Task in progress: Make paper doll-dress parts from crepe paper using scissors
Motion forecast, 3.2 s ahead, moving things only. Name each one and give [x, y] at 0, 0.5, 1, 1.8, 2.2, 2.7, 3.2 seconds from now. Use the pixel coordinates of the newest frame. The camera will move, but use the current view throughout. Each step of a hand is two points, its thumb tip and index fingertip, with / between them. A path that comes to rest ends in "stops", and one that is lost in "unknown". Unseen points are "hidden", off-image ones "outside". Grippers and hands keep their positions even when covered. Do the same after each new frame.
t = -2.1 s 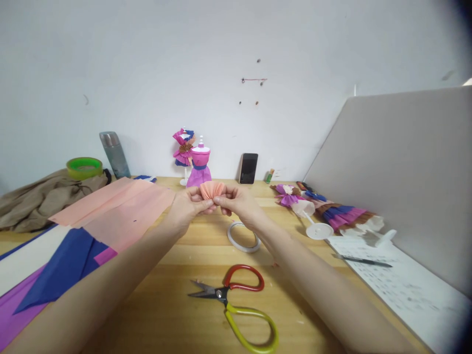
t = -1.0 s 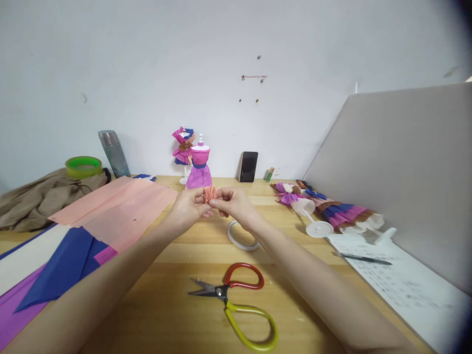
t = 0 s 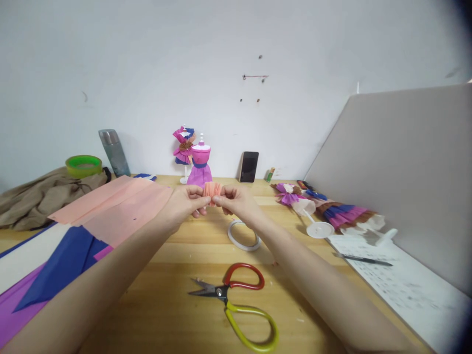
small pleated peach crepe paper piece: [212, 190] [209, 194] [206, 196] [198, 238] [198, 238] [198, 238] [202, 247]
small magenta crepe paper strip: [103, 253] [103, 253] [103, 253] [103, 253] [103, 253] [113, 250] [199, 205]
large peach crepe paper sheet: [111, 203] [111, 203] [111, 203] [102, 207] [112, 204] [99, 208] [99, 208]
left hand: [215, 198]/[211, 201] [218, 196]/[213, 203] [216, 199]/[215, 207] [147, 236]/[136, 232] [105, 211]/[105, 217] [128, 251]/[121, 255] [206, 196]/[196, 196]
right hand: [209, 197]/[219, 204] [208, 201]/[213, 207] [205, 212]/[210, 216] [208, 240]/[204, 246] [207, 242]/[202, 246] [211, 243]/[207, 248] [209, 204]/[205, 203]

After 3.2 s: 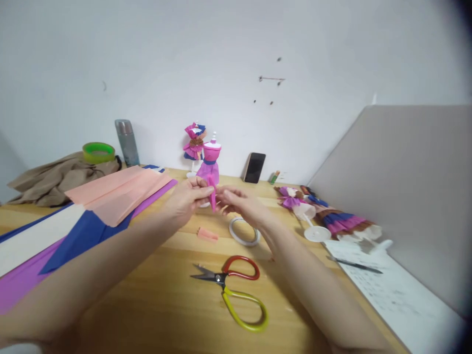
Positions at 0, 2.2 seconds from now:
small magenta crepe paper strip: [213, 197] [200, 228]
left hand: [216, 190]/[206, 190] [136, 207]/[132, 209]
right hand: [217, 197]/[213, 197] [213, 233]/[215, 238]

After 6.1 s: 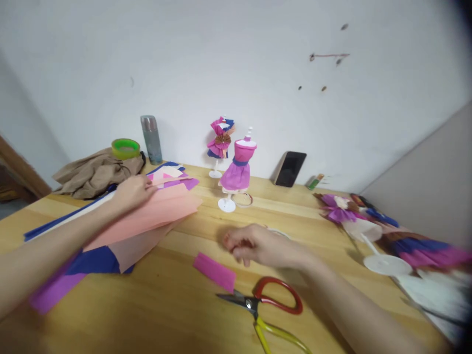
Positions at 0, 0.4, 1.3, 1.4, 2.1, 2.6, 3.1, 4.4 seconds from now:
small pleated peach crepe paper piece: [225, 238] [235, 243] hidden hidden [247, 255] stops
large peach crepe paper sheet: [147, 215] [145, 215] [141, 223] [141, 223] [123, 222] [120, 216] [117, 208] [121, 209]
long peach crepe paper strip: hidden hidden [244, 240] [244, 243] [247, 216] [253, 230] [253, 237] [238, 228]
left hand: [154, 185]/[149, 189] [155, 181]/[150, 180] [263, 251]/[247, 244] [258, 257]/[250, 249] [195, 204]/[195, 200] unknown
right hand: [236, 253]/[234, 258] [250, 239]/[252, 245] [266, 199]/[262, 177] [271, 192]/[271, 174] [273, 213]/[268, 204] [263, 224]/[261, 217] [259, 231]/[255, 224] [256, 207]/[258, 212]

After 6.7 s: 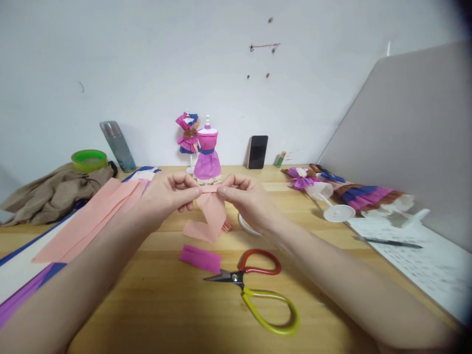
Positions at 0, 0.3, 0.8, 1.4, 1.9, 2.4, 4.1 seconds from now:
long peach crepe paper strip: [211, 212] [210, 213] [218, 212] [216, 220] [215, 224] [207, 216] [149, 152]
left hand: [204, 193]/[199, 195] [208, 191]/[200, 195] [223, 215]/[210, 219] [214, 211]/[211, 215] [215, 203]/[213, 200] [211, 194]/[206, 192] [120, 139]/[121, 142]
right hand: [217, 189]/[223, 193] [217, 187]/[224, 191] [219, 183]/[227, 188] [214, 189]/[219, 192] [218, 189]/[220, 191] [214, 193]/[216, 196] [211, 200]/[211, 199]

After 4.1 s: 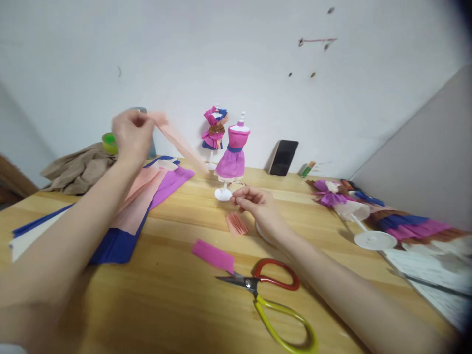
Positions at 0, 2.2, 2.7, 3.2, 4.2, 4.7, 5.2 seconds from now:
small magenta crepe paper strip: [213, 256] [207, 227] [204, 222] hidden hidden hidden hidden
long peach crepe paper strip: [177, 141] [144, 159] stops
dark blue crepe paper sheet: [118, 244] [119, 209] [173, 196] [205, 240] [190, 265] [200, 266] [206, 269]
left hand: [154, 124]/[154, 127] [134, 162]/[130, 165] [173, 156]/[170, 153] [205, 209]/[200, 207] [198, 224]/[192, 222] [213, 221]/[217, 200] [217, 226]/[217, 192]
right hand: [234, 199]/[234, 198] [220, 240]/[215, 241] [209, 233]/[201, 215] unknown

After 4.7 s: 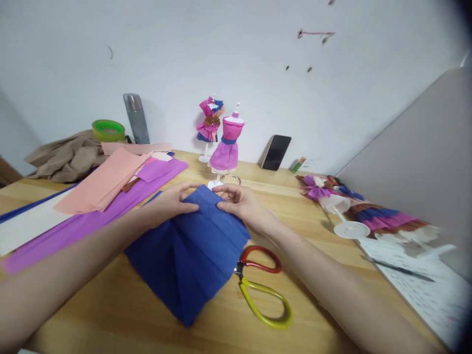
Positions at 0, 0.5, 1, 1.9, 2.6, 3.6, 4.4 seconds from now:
dark blue crepe paper sheet: [190, 251] [196, 253] [201, 257] [192, 257] [192, 246] [192, 235] [196, 241]
scissors with red and yellow handles: [240, 269] [240, 269] [240, 269] [240, 269] [242, 271] hidden [277, 250]
left hand: [204, 209]/[209, 190] [208, 214]/[209, 182] [206, 224]/[208, 189] [200, 227]/[207, 203] [193, 213]/[193, 178] [188, 211]/[187, 172] [193, 222]/[192, 180]
right hand: [215, 208]/[212, 193] [220, 207]/[216, 194] [224, 205]/[220, 193] [223, 205]/[222, 200] [276, 296]/[246, 268] unknown

